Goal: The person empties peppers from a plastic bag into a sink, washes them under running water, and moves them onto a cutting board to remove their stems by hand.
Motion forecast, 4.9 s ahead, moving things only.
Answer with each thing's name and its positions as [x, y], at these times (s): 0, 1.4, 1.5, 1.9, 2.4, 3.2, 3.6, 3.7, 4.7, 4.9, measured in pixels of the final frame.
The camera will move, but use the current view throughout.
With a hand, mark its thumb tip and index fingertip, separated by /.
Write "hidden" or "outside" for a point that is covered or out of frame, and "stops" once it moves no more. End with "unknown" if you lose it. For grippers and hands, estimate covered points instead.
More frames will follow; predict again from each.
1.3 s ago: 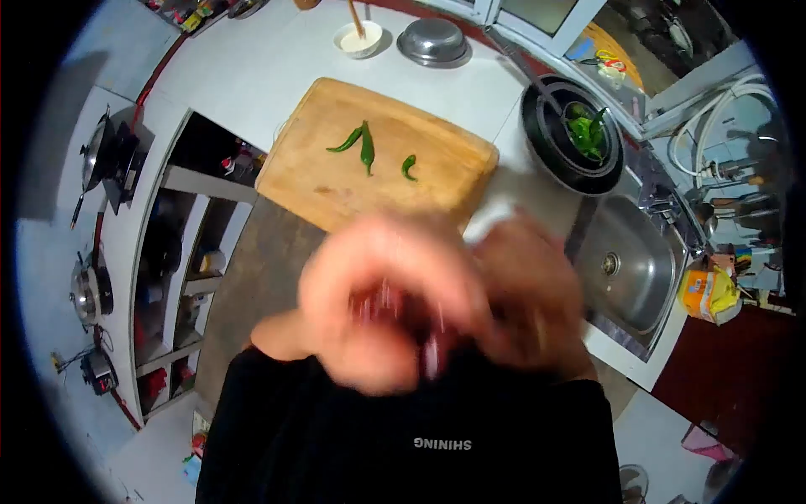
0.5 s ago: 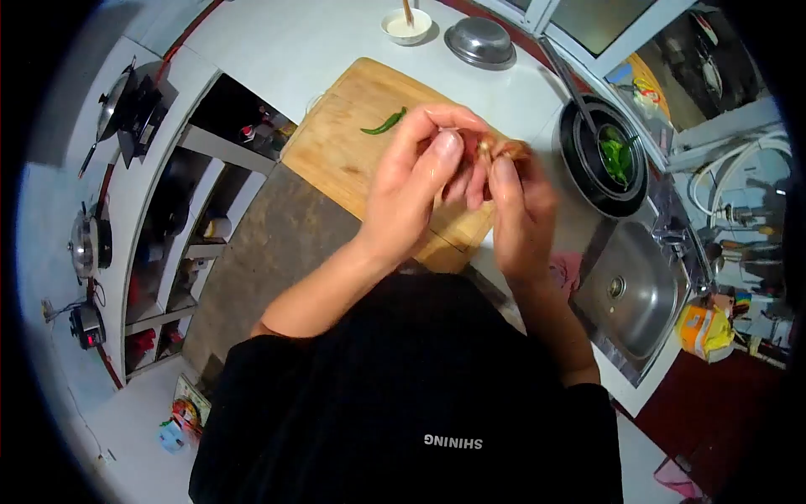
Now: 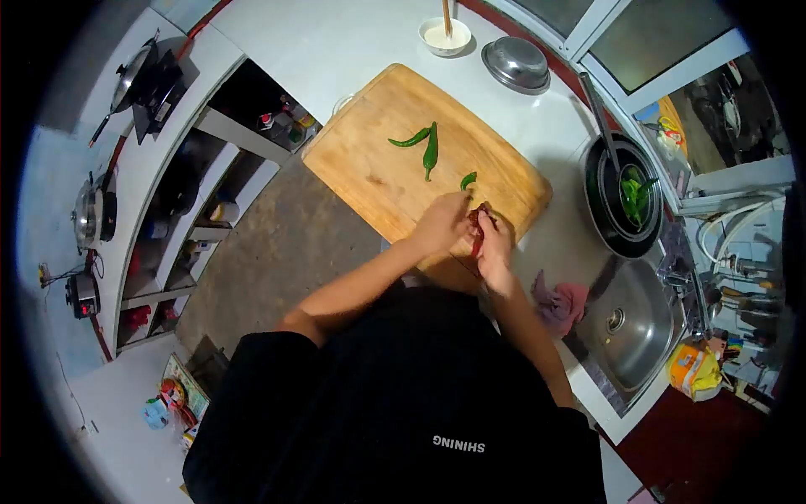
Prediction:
long red chili: [479, 237] hidden hidden [495, 208] stops
small wrinkled red chili: [475, 218] [477, 186] stops
straight tapered green chili: [431, 150] [497, 209] [505, 212] [509, 233] [467, 202] [439, 170] [432, 181] [431, 183] [412, 211] [419, 203]
thin curved green chili: [411, 139] [411, 139] [411, 139] [430, 118] [454, 174] [426, 185] [432, 179] [433, 178] [447, 163] [447, 163]
left hand: [467, 215]/[466, 188] [470, 218]/[479, 221] [456, 199]/[467, 200] [435, 127]/[423, 122] [444, 166]/[447, 160] [350, 160]/[356, 165] [391, 186]/[399, 174] [406, 198]/[414, 184] [408, 215]/[414, 203] [416, 208]/[425, 192]
right hand: [482, 211]/[480, 207] [502, 183]/[494, 211] [509, 188]/[502, 213] [502, 220]/[491, 227] [476, 178]/[457, 187] [426, 169]/[429, 181] [427, 212]/[437, 195] [422, 223]/[429, 204] [411, 219]/[421, 216] [422, 205]/[429, 205]

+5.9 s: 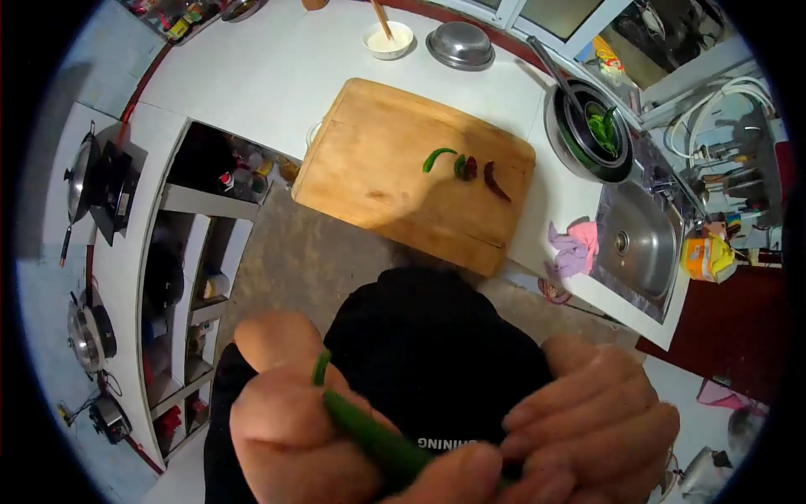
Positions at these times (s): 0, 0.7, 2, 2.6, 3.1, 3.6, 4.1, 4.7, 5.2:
straight tapered green chili: [375, 441] [412, 423] [441, 179] [429, 182] stops
long dark green chili: hidden hidden hidden [597, 124] [627, 119] [617, 166] [601, 178] [586, 194] [581, 195]
left hand: [419, 455]/[435, 478] outside [448, 177]/[444, 167] [744, 262]/[743, 242] [682, 214]/[679, 207] [619, 188]/[616, 199] [601, 207]/[604, 206] [588, 218]/[586, 218] [578, 216]/[576, 215]
right hand: [545, 491]/[563, 464] outside/[593, 489] [561, 172]/[559, 167] [601, 136]/[606, 130] [631, 130]/[626, 131] [631, 167]/[623, 168] [612, 176]/[609, 187] [592, 192]/[584, 197] [589, 192]/[580, 198]

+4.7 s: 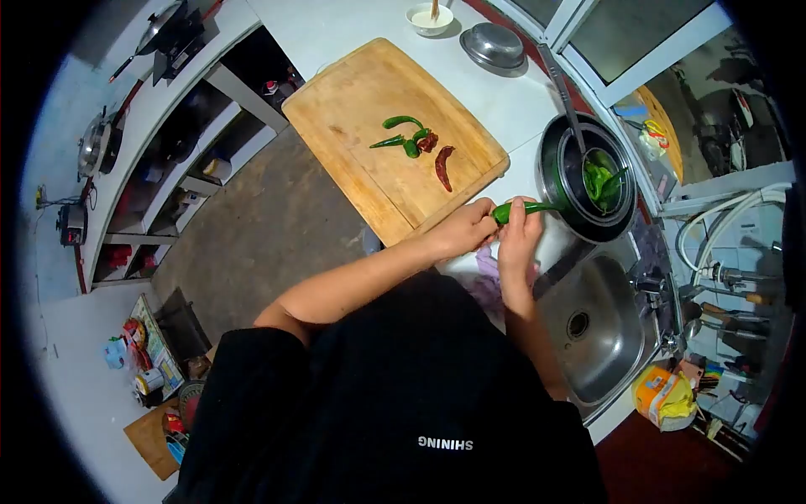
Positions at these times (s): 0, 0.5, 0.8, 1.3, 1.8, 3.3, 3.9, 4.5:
long dark green chili: [519, 208] [514, 207] [486, 195] [424, 155] stops
twisted green pepper: hidden hidden hidden hidden hidden [612, 181] [494, 193] [472, 201]
left hand: [494, 222]/[496, 225] [487, 217]/[488, 218] [461, 211]/[465, 217] [396, 210]/[399, 220] [412, 221]/[415, 229] [448, 219]/[452, 229] [472, 166]/[470, 197] [431, 159]/[444, 191]
right hand: [518, 201]/[509, 204] [514, 199]/[503, 203] [485, 185]/[477, 200] [430, 161]/[437, 176] [624, 198]/[622, 200] [628, 185]/[620, 166] [482, 196]/[485, 169] [484, 171]/[464, 172]

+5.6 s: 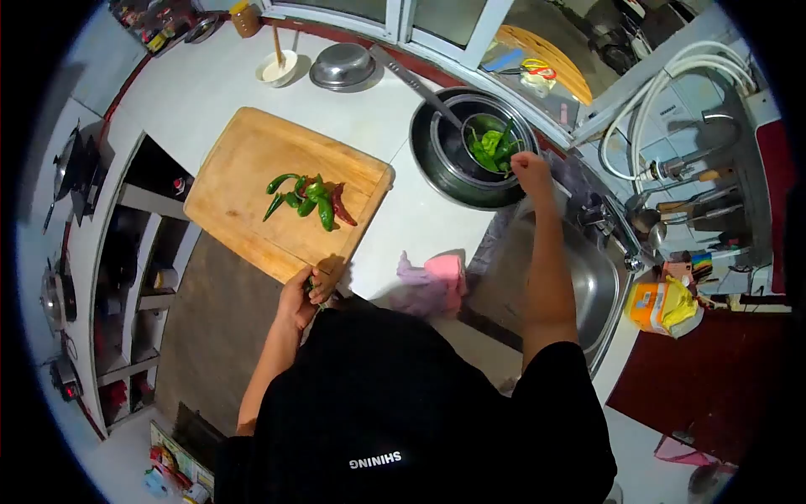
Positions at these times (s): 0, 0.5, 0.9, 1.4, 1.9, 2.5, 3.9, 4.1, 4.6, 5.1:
large tapered green pepper: hidden [495, 137] [506, 142] [478, 155] [351, 240] [327, 247] [335, 248] [336, 242] [330, 242] [280, 476]
left hand: [309, 266]/[314, 273] [318, 265]/[323, 272] [322, 267]/[326, 274] [330, 251]/[337, 260] [324, 227]/[326, 250] [305, 230]/[319, 258] [342, 250]/[331, 243] [339, 246]/[328, 238] [314, 232]/[312, 226] [205, 446]/[207, 443]
right hand: [513, 159]/[514, 158] [482, 161]/[490, 156] [516, 141]/[510, 152] [496, 154]/[467, 154] [356, 250]/[349, 229] [331, 259]/[326, 237] [348, 249]/[355, 247] [348, 240]/[350, 241] [335, 232]/[328, 233] [349, 454]/[300, 423]

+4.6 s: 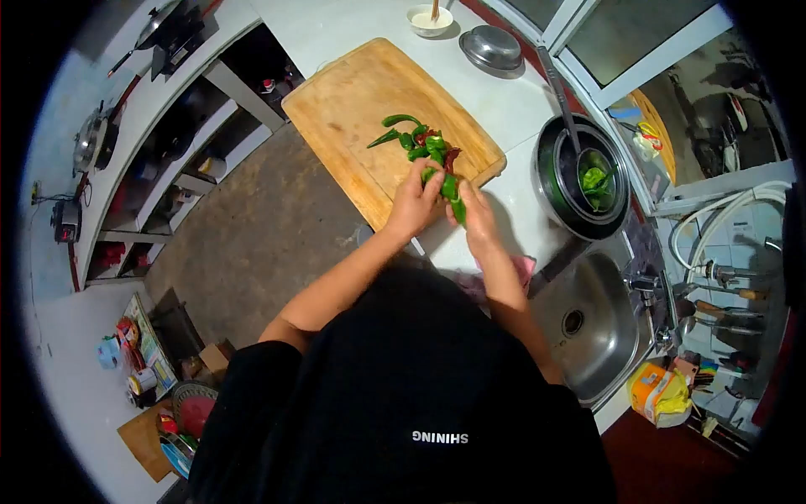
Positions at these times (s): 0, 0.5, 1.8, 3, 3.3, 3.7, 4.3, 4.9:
large tapered green pepper: [451, 194] [497, 407] [407, 199] [599, 423] [605, 467] [606, 479] [588, 439] [479, 334]
left hand: [443, 178]/[441, 171] [467, 350]/[488, 342] [400, 189]/[402, 193] [598, 420]/[605, 413] [606, 463]/[615, 460] [610, 476]/[615, 472] [592, 433]/[594, 426] [474, 327]/[476, 313]
right hand: [459, 188]/[448, 185] [510, 396]/[505, 346] [416, 219]/[420, 211] [594, 395]/[596, 386] [610, 455]/[616, 444] [595, 486]/[597, 481] [609, 463]/[610, 457] [492, 345]/[483, 330]

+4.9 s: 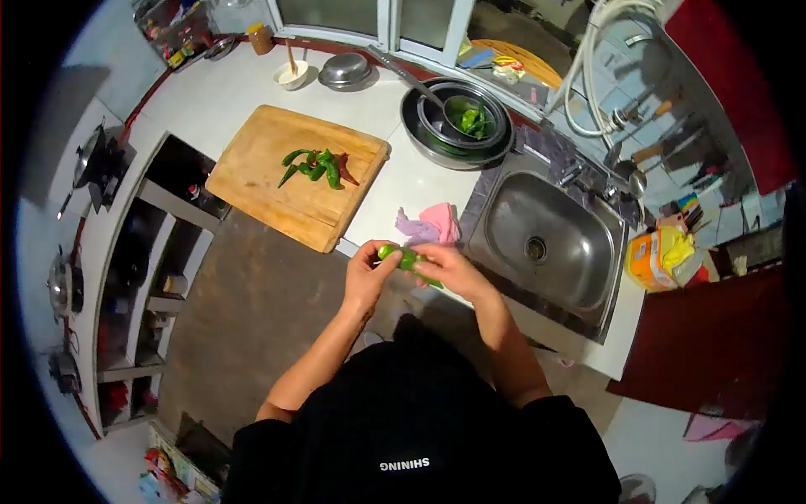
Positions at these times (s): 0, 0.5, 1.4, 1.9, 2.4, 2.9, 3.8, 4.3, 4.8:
large tapered green pepper: [405, 260] [466, 120] hidden hidden hidden hidden hidden hidden hidden
plump wrinkled light green pepper: [472, 120] [472, 120] [498, 91] [415, 127] [403, 134] [423, 149] [415, 177] stops
left hand: [395, 254]/[395, 245] [346, 203]/[352, 204] [376, 198]/[381, 201] [405, 138]/[406, 123] [378, 132]/[400, 143] [410, 140]/[420, 142] [404, 175]/[410, 154] stops
right hand: [420, 262]/[409, 256] [469, 109]/[472, 113] [508, 88]/[502, 81] [427, 130]/[415, 120] [426, 124]/[414, 121] [424, 132]/[418, 128] [416, 179]/[408, 159] stops

